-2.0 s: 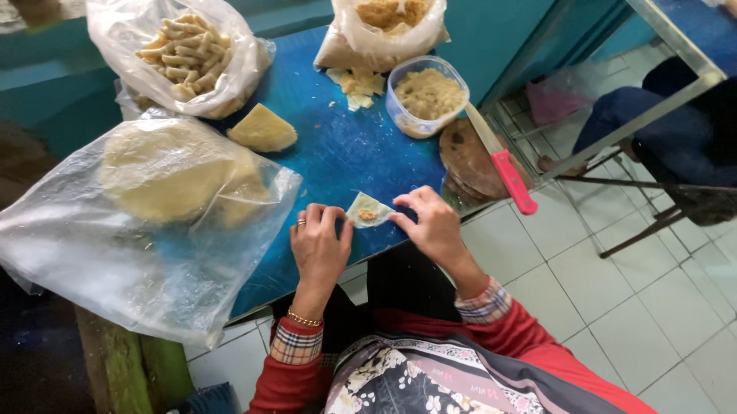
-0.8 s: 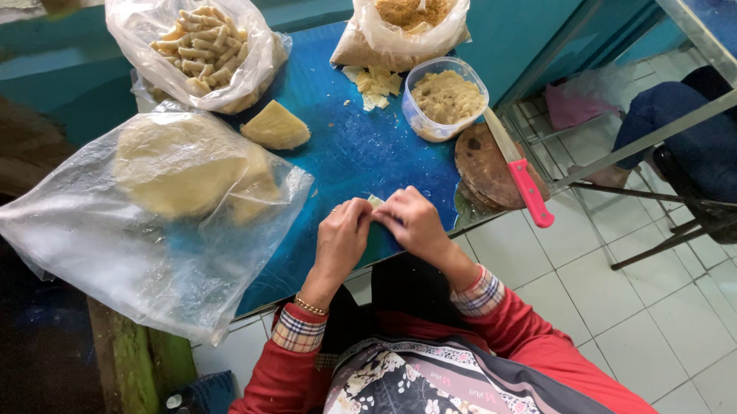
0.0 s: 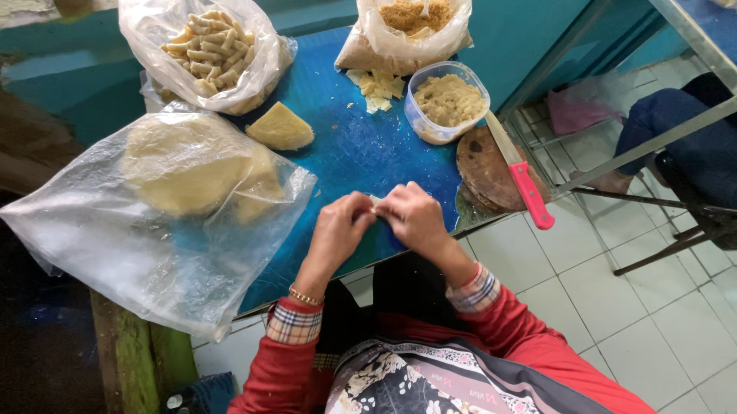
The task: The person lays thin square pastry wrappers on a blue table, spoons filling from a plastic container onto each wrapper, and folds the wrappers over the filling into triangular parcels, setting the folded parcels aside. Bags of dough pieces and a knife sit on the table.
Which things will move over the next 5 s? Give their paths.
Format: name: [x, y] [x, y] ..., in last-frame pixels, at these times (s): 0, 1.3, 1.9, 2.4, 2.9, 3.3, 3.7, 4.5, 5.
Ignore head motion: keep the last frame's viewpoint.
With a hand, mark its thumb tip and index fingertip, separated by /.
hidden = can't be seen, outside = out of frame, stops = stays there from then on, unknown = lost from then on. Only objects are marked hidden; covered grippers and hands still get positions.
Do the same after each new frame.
thin pastry wrapper: [374, 204] [373, 199] [374, 169] hidden hidden hidden hidden hidden hidden
thin pastry wrapper: hidden hidden hidden hidden [283, 117] [305, 96] [344, 129] [323, 167] [365, 185]
left hand: [373, 214]/[369, 206] [372, 203]/[369, 193] [358, 203]/[362, 184] [361, 204]/[362, 193] [357, 200]/[359, 194] [354, 193]/[356, 183] [341, 171]/[341, 163] [312, 167]/[309, 161] [361, 190]/[355, 182]
right hand: [378, 211]/[379, 207] [381, 202]/[383, 196] [379, 169]/[380, 166] [294, 140]/[289, 125] [298, 120]/[297, 118] [314, 86]/[309, 87] [350, 125]/[347, 122] [368, 167]/[365, 163] [385, 175]/[376, 176]

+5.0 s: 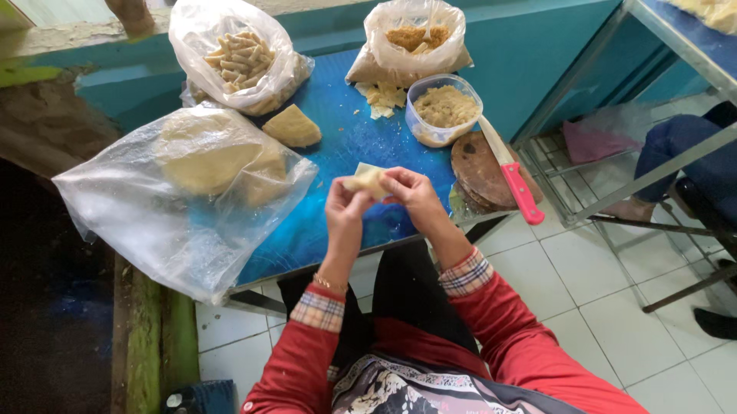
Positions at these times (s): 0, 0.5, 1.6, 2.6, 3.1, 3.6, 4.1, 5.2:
thin pastry wrapper: [367, 184] [376, 195] [382, 195] stops
left hand: [364, 190]/[360, 182] [367, 194]/[362, 180] [360, 205]/[367, 193] [364, 207]/[370, 195] [368, 207]/[371, 201] stops
right hand: [389, 179]/[380, 179] [384, 191]/[387, 182] [433, 152]/[442, 136] [433, 145]/[438, 133] [399, 198]/[379, 184] [398, 180]/[374, 165] [400, 180]/[387, 175] [452, 39]/[446, 46]

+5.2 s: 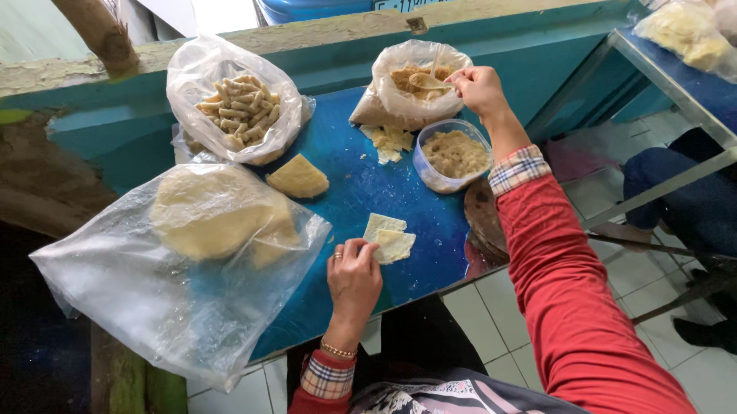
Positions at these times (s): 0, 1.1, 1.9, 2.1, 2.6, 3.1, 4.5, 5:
thin pastry wrapper: [393, 245] [393, 245] [393, 245] [393, 245] [393, 245] [388, 243] [379, 236] [378, 233]
small plastic spoon: [430, 82] [404, 229] [442, 70] [440, 72] [428, 91] stops
left hand: [371, 255]/[376, 247] [379, 256]/[388, 236] [383, 261]/[382, 239] [387, 267]/[390, 250] [375, 257]/[366, 258] [378, 250]/[372, 250] [370, 234]/[364, 231] [372, 232]/[370, 234]
right hand: [451, 74]/[445, 81] [420, 213]/[417, 212] [473, 61]/[466, 66] [446, 63]/[454, 63] [411, 228]/[416, 224] [400, 237]/[406, 233] [387, 253]/[388, 243] [386, 232]/[384, 229]

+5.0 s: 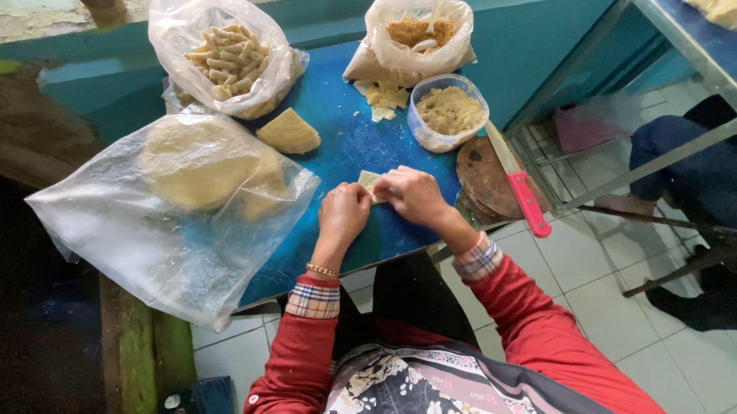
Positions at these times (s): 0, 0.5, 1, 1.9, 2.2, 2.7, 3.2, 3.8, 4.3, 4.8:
thin pastry wrapper: [371, 193] [367, 191] [368, 191] [377, 205] [382, 237] [391, 234] [390, 238] [390, 241] [391, 243] [377, 211]
left hand: [367, 194]/[365, 196] [367, 194]/[363, 194] [363, 190]/[362, 189] [355, 188]/[361, 181] [357, 198]/[359, 186] [383, 235]/[377, 235] [384, 250]/[382, 248] [386, 244]/[379, 247] [386, 248]/[382, 247] [357, 230]/[364, 221]
right hand: [379, 193]/[378, 190] [373, 191]/[376, 187] [374, 187]/[377, 187] [383, 208]/[380, 200] [385, 236]/[389, 232] [390, 227]/[388, 223] [393, 250]/[393, 244] [393, 250]/[397, 244] [397, 235]/[394, 228] [386, 217]/[374, 206]

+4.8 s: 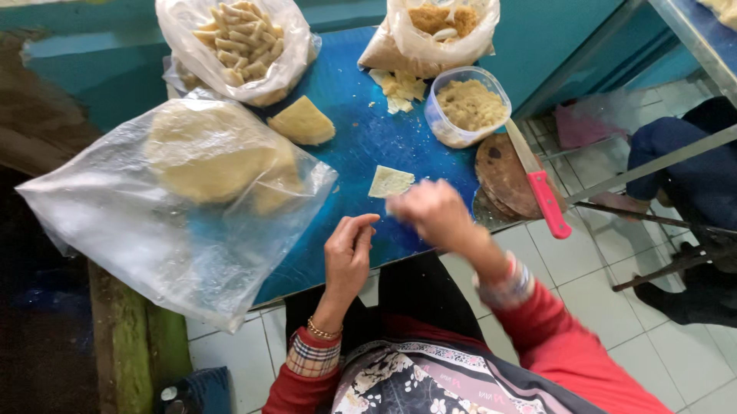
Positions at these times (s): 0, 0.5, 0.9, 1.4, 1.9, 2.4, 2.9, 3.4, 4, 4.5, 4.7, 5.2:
small plastic spoon: [444, 33] [444, 33] [444, 33] [444, 33] hidden hidden hidden [423, 29] [439, 16] [401, 169] stops
left hand: [368, 226]/[376, 216] [373, 230]/[380, 222] [376, 217]/[382, 201] stops
right hand: [398, 213]/[386, 201] [407, 55]/[405, 32] [437, 158]/[422, 150] [458, 15]/[452, 5] [444, 43]/[451, 30] [437, 8]/[440, 5] [447, 27]/[439, 15] [436, 23]/[441, 26] [453, 23]/[450, 36] [416, 166]/[414, 168] [410, 167]/[412, 165] [406, 165]/[413, 166]

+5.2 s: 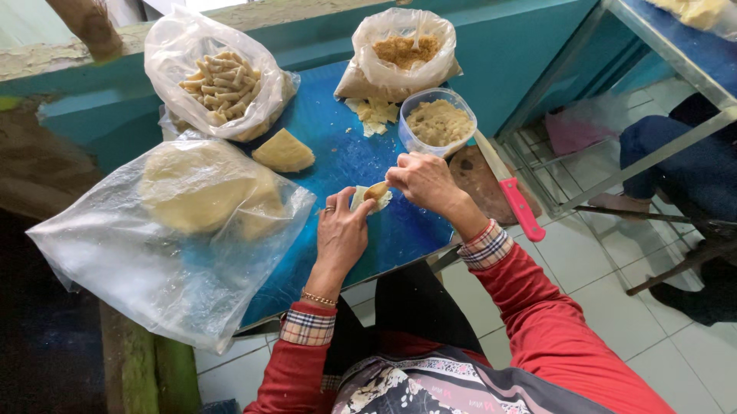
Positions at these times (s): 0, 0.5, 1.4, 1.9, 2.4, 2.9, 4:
small plastic spoon: [377, 190] [381, 180] [402, 102] [415, 55] stops
left hand: [363, 220]/[372, 202] [357, 219]/[362, 204] [358, 219]/[361, 202] [358, 208]/[352, 209] [368, 211]/[364, 200] [360, 196]/[355, 196] [368, 223]/[365, 218]
right hand: [389, 184]/[396, 183] [397, 175]/[399, 174] [402, 62]/[402, 52] [384, 195]/[390, 192] [380, 213]/[374, 188] [366, 204]/[368, 200] [369, 215]/[371, 211]

